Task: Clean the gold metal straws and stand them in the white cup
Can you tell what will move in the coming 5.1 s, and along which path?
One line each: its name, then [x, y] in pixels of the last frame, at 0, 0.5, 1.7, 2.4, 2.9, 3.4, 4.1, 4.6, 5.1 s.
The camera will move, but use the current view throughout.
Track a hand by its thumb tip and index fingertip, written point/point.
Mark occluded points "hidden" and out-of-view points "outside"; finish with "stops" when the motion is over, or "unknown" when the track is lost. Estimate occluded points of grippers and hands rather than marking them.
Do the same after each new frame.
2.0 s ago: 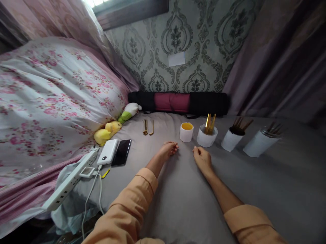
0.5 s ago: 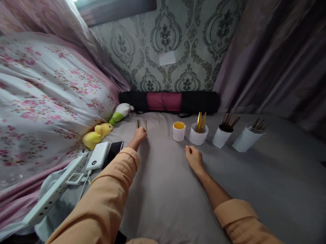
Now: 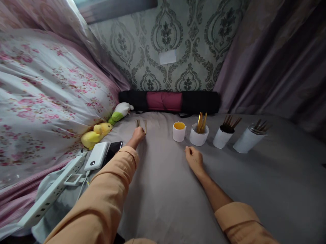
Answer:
slender gold metal utensil: hidden hidden hidden hidden hidden hidden [154, 130] [158, 133] [162, 138]

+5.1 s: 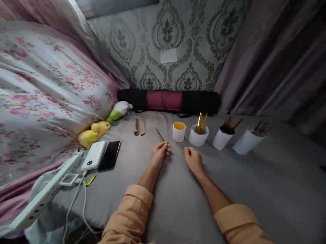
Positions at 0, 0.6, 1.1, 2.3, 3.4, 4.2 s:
slender gold metal utensil: [162, 138] [162, 135] [168, 132] [186, 143] [189, 146] [191, 146]
left hand: [168, 144]/[169, 143] [170, 148]/[171, 145] [172, 150]/[174, 145] [176, 155]/[179, 150] [175, 155]/[179, 152] [174, 151]/[176, 150]
right hand: [186, 148]/[184, 152] [186, 148]/[183, 152] [185, 149]/[182, 150] [186, 148]/[183, 146] [188, 146]/[185, 145] [191, 146]/[188, 146]

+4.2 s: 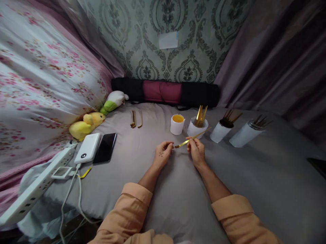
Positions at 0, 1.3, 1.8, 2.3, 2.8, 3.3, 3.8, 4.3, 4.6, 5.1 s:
slender gold metal utensil: [191, 139] [191, 140] [190, 141] [192, 141] [193, 141] [194, 140] [196, 139] [214, 128] [219, 124] [228, 113]
left hand: [173, 144]/[174, 143] [179, 150]/[182, 150] [179, 150]/[181, 151] [180, 150]/[181, 151] [180, 150]/[181, 151] [179, 149]/[180, 150] [177, 149]/[180, 149] [175, 147]/[177, 146] stops
right hand: [190, 139]/[187, 139] [190, 141]/[186, 142] [192, 138]/[188, 139] [207, 130]/[200, 132] [212, 128]/[206, 130] [212, 128]/[207, 131] [216, 126]/[212, 129] [236, 115]/[230, 119] [247, 110]/[239, 114] [261, 100]/[252, 102]

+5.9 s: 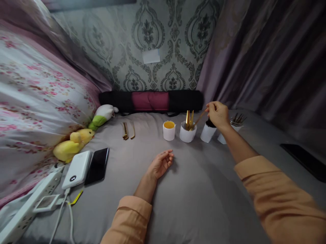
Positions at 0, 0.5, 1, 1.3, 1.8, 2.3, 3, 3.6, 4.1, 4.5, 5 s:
slender gold metal utensil: [199, 119] [193, 120] [190, 121] [191, 121] [190, 121] [191, 121] hidden hidden hidden hidden hidden
right hand: [210, 104]/[206, 106] [198, 108]/[195, 110] [191, 111]/[188, 114] [192, 111]/[189, 114] [192, 111]/[189, 113] [193, 110]/[191, 112] [197, 112]/[194, 113] [193, 121]/[190, 126] [180, 136]/[178, 141] [178, 141]/[176, 146] [178, 142]/[176, 147]

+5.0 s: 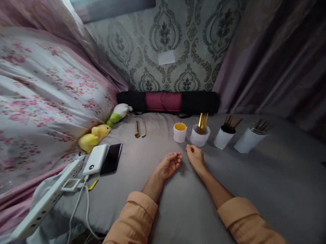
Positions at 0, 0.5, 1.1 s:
left hand: [178, 154]/[180, 154] [178, 154]/[180, 153] [170, 146]/[170, 146]

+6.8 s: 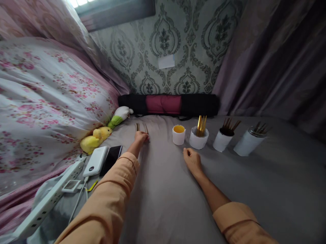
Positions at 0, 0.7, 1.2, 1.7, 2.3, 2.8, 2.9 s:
slender gold metal utensil: [147, 131] [150, 134] [154, 139] [159, 144] [161, 139] [171, 135] [175, 136]
left hand: [149, 135]/[148, 134] [152, 138]/[151, 136] [157, 143]/[158, 142] [164, 148]/[164, 147] [167, 152]/[168, 148] [171, 155]/[174, 150] [172, 156]/[175, 150]

